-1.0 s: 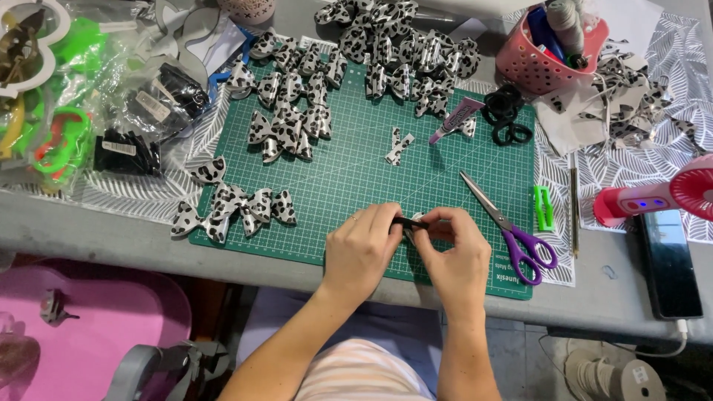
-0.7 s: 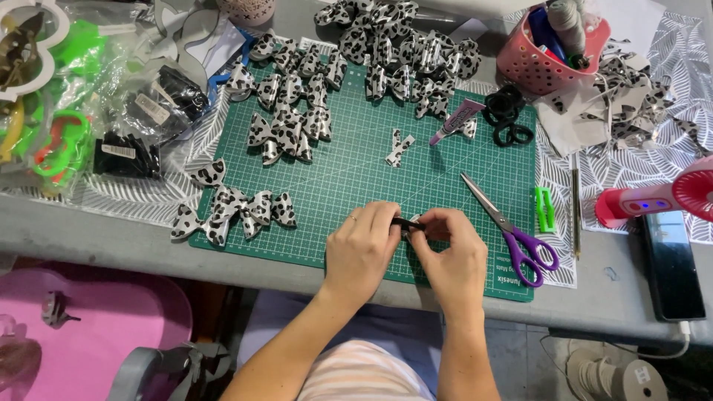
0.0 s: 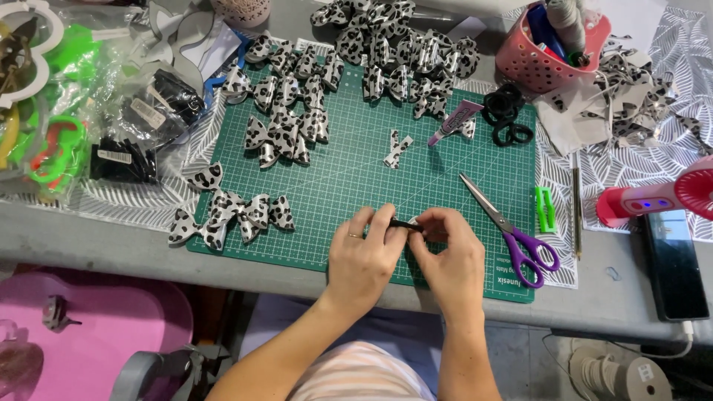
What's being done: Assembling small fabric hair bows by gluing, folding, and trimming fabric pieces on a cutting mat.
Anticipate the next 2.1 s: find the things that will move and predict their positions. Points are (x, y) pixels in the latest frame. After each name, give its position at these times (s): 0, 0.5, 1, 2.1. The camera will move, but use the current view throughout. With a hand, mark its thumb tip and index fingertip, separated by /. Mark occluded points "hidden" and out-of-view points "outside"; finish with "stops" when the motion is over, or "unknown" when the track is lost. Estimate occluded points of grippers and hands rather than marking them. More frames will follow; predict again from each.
left hand: (389, 216)/(393, 237) (390, 240)/(403, 231) (395, 252)/(404, 232) (397, 253)/(403, 234)

